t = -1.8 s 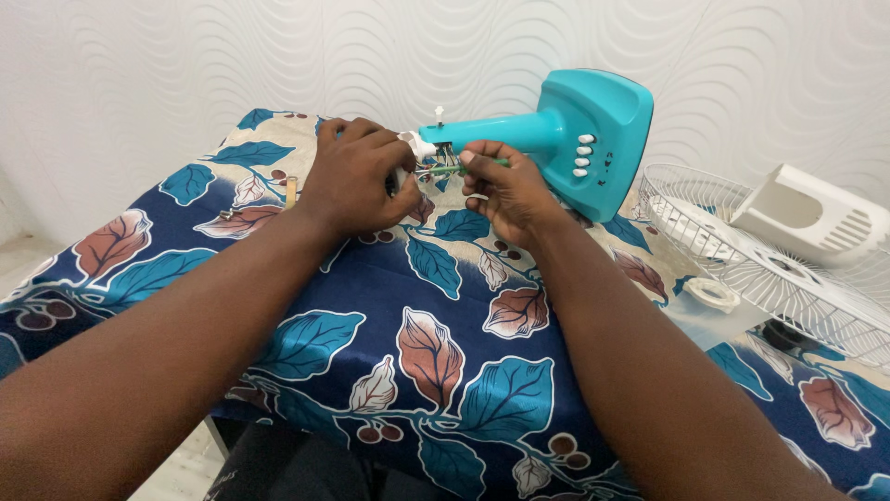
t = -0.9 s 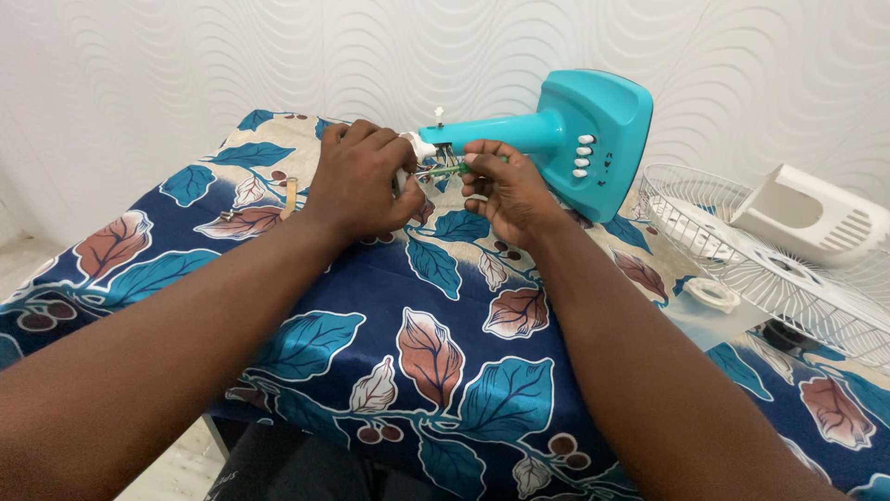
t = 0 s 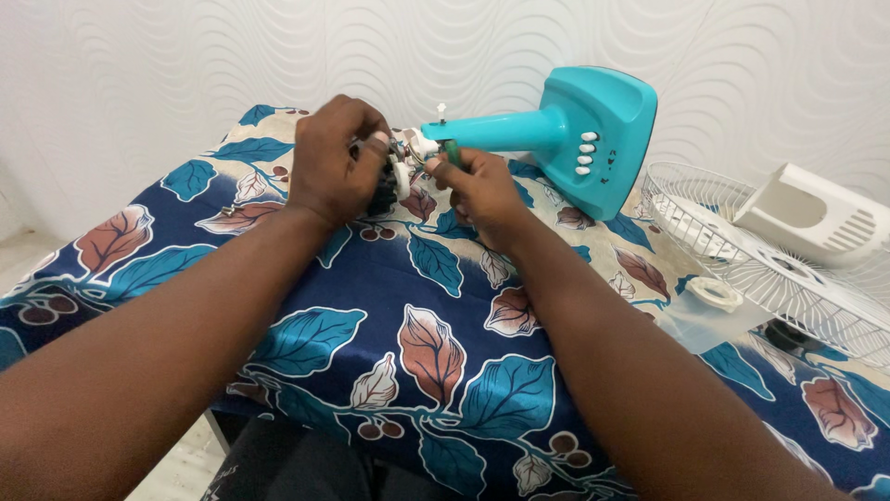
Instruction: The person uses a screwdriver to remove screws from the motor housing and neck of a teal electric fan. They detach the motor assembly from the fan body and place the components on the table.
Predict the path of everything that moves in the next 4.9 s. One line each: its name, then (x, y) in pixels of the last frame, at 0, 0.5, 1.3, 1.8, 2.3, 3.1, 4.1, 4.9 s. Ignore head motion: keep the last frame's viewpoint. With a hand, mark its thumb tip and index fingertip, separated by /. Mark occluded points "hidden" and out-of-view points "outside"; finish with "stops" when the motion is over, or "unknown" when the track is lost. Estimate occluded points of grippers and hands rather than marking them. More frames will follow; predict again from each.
green-handled screwdriver: (452, 154) (442, 160) (431, 159) (432, 160) (444, 158) (448, 157) (460, 154) (456, 162)
fan motor assembly: (382, 174) (368, 168) (369, 168) (369, 169) (374, 170) (387, 174) (385, 172) (365, 172)
left hand: (379, 140)/(377, 136) (308, 107)/(332, 116) (318, 120)/(334, 129) (319, 121)/(338, 130) (358, 120)/(351, 121) (416, 206)/(399, 161) (412, 175)/(403, 165) (232, 202)/(218, 193)
right hand: (431, 165)/(439, 181) (415, 174)/(410, 169) (415, 171)/(411, 170) (416, 170)/(411, 165) (422, 166)/(424, 162) (422, 165)/(425, 161) (426, 159)/(430, 159) (428, 166)/(432, 169)

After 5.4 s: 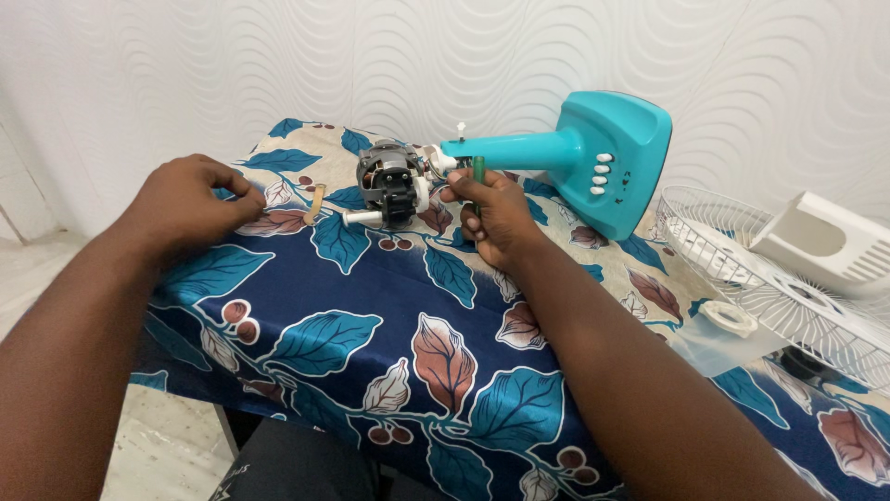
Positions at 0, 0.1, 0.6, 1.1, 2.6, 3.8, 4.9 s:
green-handled screwdriver: (478, 173) (478, 172) (478, 171) (479, 171) (479, 171) (464, 173) (455, 177)
left hand: (264, 203)/(248, 199) (262, 207)/(249, 200) (254, 207)/(244, 201) (261, 198)/(241, 194) (247, 190)/(259, 199) (408, 206)/(377, 172) (416, 218)/(388, 181)
right hand: (454, 176)/(454, 179) (453, 177)/(455, 178) (454, 175)/(454, 178) (456, 175)/(455, 180) (457, 174)/(455, 179) (444, 179)/(439, 184) (428, 190)/(433, 184)

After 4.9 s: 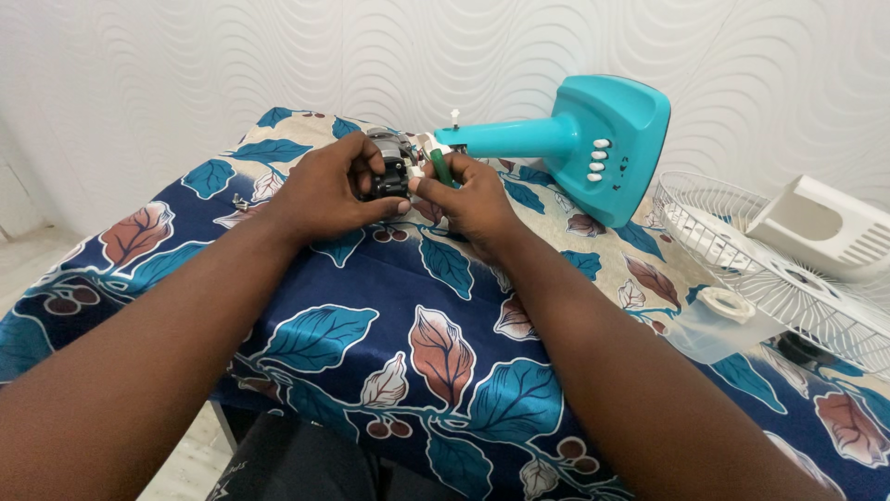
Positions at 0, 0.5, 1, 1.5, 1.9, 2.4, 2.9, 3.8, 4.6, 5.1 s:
green-handled screwdriver: (442, 170) (439, 181) (434, 179) (434, 178) (433, 172) (441, 176) (445, 175) (459, 137) (423, 147) (425, 170)
left hand: (403, 213)/(373, 175) (397, 217)/(371, 175) (399, 217)/(373, 175) (400, 216)/(373, 173) (399, 209)/(369, 170) (398, 213)/(368, 173) (398, 214)/(366, 172) (383, 187)/(358, 170) (372, 172)/(365, 168) (380, 204)/(358, 174)
right hand: (415, 183)/(419, 178) (405, 185)/(408, 175) (408, 192)/(405, 168) (411, 186)/(407, 165) (413, 178)/(412, 160) (410, 187)/(413, 163) (421, 187)/(419, 186) (440, 140)/(438, 109) (404, 154)/(426, 147) (404, 167)/(421, 154)

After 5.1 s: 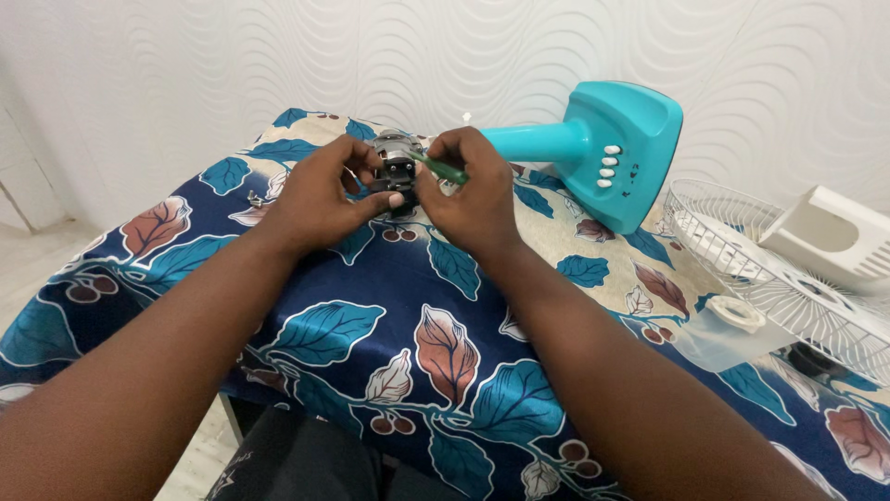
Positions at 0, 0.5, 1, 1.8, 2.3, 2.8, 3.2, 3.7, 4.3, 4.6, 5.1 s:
green-handled screwdriver: (439, 168) (377, 194) (359, 184) (341, 194) (341, 190) (363, 190) (350, 193) (348, 195) (350, 186) (365, 186) (350, 188)
left hand: (394, 202)/(373, 171) (372, 168)/(374, 177) (353, 193)/(350, 186) (354, 205)/(353, 190) (356, 199)/(353, 187) (355, 191)/(352, 187) (361, 200)/(345, 189) (364, 204)/(345, 192) (355, 193)/(349, 189) (359, 188)/(351, 192) (360, 201)/(348, 188)
right hand: (419, 165)/(436, 153) (388, 196)/(392, 182) (407, 200)/(423, 163) stops

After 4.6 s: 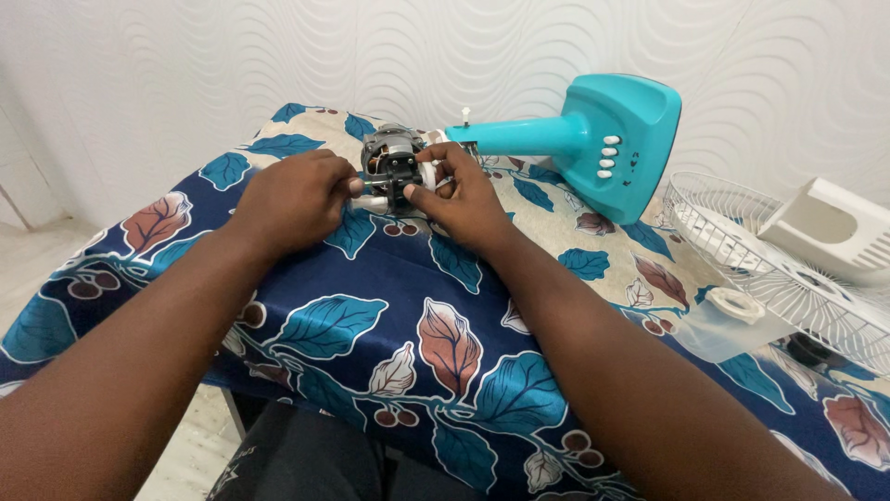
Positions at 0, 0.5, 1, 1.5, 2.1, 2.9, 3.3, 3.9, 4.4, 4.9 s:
left hand: (358, 185)/(350, 188) (359, 197)/(346, 184) (361, 195)/(347, 183) (363, 182)/(349, 185) (372, 187)/(356, 186) (377, 186)/(360, 185) stops

